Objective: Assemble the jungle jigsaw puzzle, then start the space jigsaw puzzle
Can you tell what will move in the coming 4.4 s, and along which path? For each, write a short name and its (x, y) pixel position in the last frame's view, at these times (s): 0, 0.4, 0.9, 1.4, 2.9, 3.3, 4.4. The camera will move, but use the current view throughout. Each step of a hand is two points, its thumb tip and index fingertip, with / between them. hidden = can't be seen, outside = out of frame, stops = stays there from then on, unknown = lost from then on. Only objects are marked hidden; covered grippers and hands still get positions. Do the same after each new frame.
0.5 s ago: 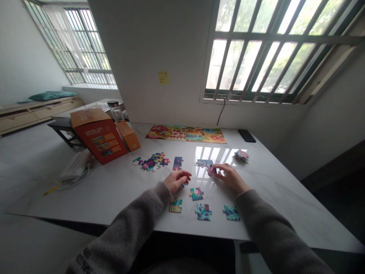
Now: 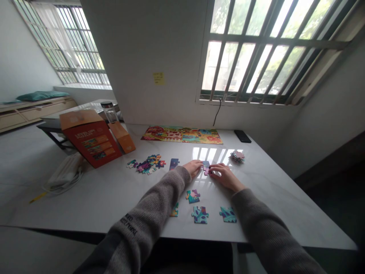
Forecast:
dark magenta puzzle piece: (143, 167) (143, 167) (143, 167) (143, 167) (144, 165) (142, 167) (158, 186)
left hand: (199, 169)/(205, 167) (202, 171)/(206, 169) (195, 165)/(198, 161) (192, 166)/(196, 164) (142, 166)/(143, 161) (144, 169)/(144, 163) (159, 192)/(162, 181)

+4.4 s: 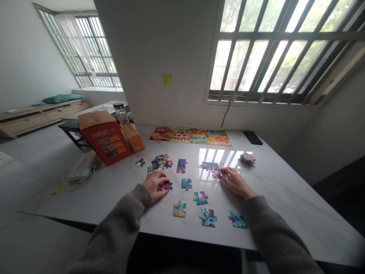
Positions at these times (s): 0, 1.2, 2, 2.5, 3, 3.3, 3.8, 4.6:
dark magenta puzzle piece: (166, 186) (198, 178) (197, 177) (197, 178) (197, 178) (200, 178) (218, 180) (217, 183)
left hand: (167, 192)/(169, 181) (196, 173)/(194, 171) (197, 176)/(194, 173) (198, 175)/(195, 173) (198, 176)/(194, 173) (197, 174)/(194, 172) (196, 177)/(196, 175) (201, 182)/(206, 182)
right hand: (222, 176)/(219, 172) (201, 177)/(204, 185) (215, 170)/(211, 169) (218, 169)/(215, 164) (202, 185)/(197, 176) (206, 182)/(201, 175) (222, 184)/(221, 181) (224, 185)/(218, 178)

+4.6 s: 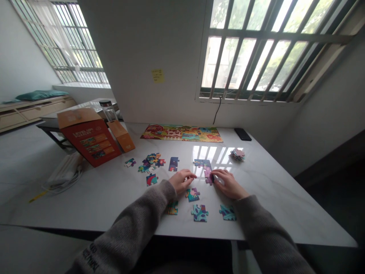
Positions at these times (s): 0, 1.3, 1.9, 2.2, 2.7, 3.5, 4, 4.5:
red and teal puzzle piece: (152, 180) (152, 180) (152, 180) (153, 178) (161, 181) (168, 179) (170, 184) (171, 192)
left hand: (193, 179)/(198, 179) (207, 182)/(208, 178) (155, 175)/(157, 171) (150, 184)/(153, 175) (159, 184)/(165, 174) (163, 182)/(167, 177) (165, 188)/(165, 187) (167, 197)/(170, 195)
right hand: (216, 181)/(210, 175) (214, 182)/(212, 176) (214, 180)/(214, 166) (214, 179)/(214, 165) (215, 180)/(213, 165) (180, 185)/(174, 186) (182, 184)/(177, 181) (178, 199)/(173, 194)

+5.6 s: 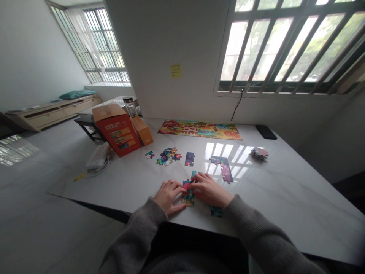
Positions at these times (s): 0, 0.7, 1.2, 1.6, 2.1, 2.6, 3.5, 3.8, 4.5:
red and teal puzzle piece: (187, 186) (188, 187) (188, 186) (190, 185) (191, 185) (191, 182) (188, 173) (189, 174) (189, 180)
blue and teal puzzle piece: (194, 174) (194, 174) (194, 174) (194, 174) (197, 175) (199, 173) (200, 174) (201, 175) (204, 173)
left hand: (185, 205)/(186, 193) (185, 205)/(186, 193) (185, 205)/(186, 194) (185, 205)/(185, 196) (181, 189)/(183, 186) (187, 186)/(189, 182) (184, 177)/(185, 177) (186, 178)/(187, 177) (185, 184)/(186, 182)
right hand: (195, 192)/(188, 190) (192, 192)/(187, 189) (192, 192)/(187, 189) (193, 192)/(189, 178) (201, 179)/(196, 174) (203, 178)/(201, 174) (205, 179)/(201, 171) (205, 179)/(201, 171) (208, 173)/(203, 168)

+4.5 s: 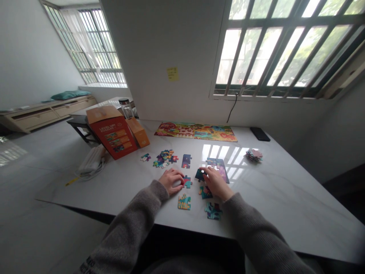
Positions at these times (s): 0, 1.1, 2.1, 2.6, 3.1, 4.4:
blue and teal puzzle piece: (200, 175) (198, 178) (199, 169) (198, 172) (198, 169) (200, 167)
left hand: (182, 186)/(183, 184) (178, 181)/(180, 181) (198, 164)/(196, 167) (197, 166)/(195, 166) (192, 161)/(193, 161) (196, 165)/(190, 166)
right hand: (205, 175)/(199, 169) (200, 182)/(197, 170) (201, 170)/(199, 170) (202, 169)/(203, 170) (204, 168)/(205, 170) (203, 173)/(203, 163)

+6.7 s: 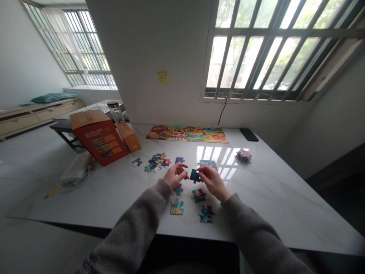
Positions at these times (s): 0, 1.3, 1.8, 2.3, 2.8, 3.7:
blue and teal puzzle piece: (196, 176) (192, 171) (191, 176) (192, 183) stops
dark multicolored puzzle piece: hidden hidden hidden hidden (150, 165) (191, 168)
left hand: (190, 173)/(188, 169) (188, 171)/(189, 167) (188, 173)/(190, 169) (169, 167)/(171, 165) (154, 167)/(155, 158) (191, 176)/(190, 168)
right hand: (198, 172)/(197, 172) (202, 171)/(198, 165) (205, 169)/(201, 166) (207, 169)/(203, 166) (204, 171)/(200, 168) (197, 172)/(195, 165)

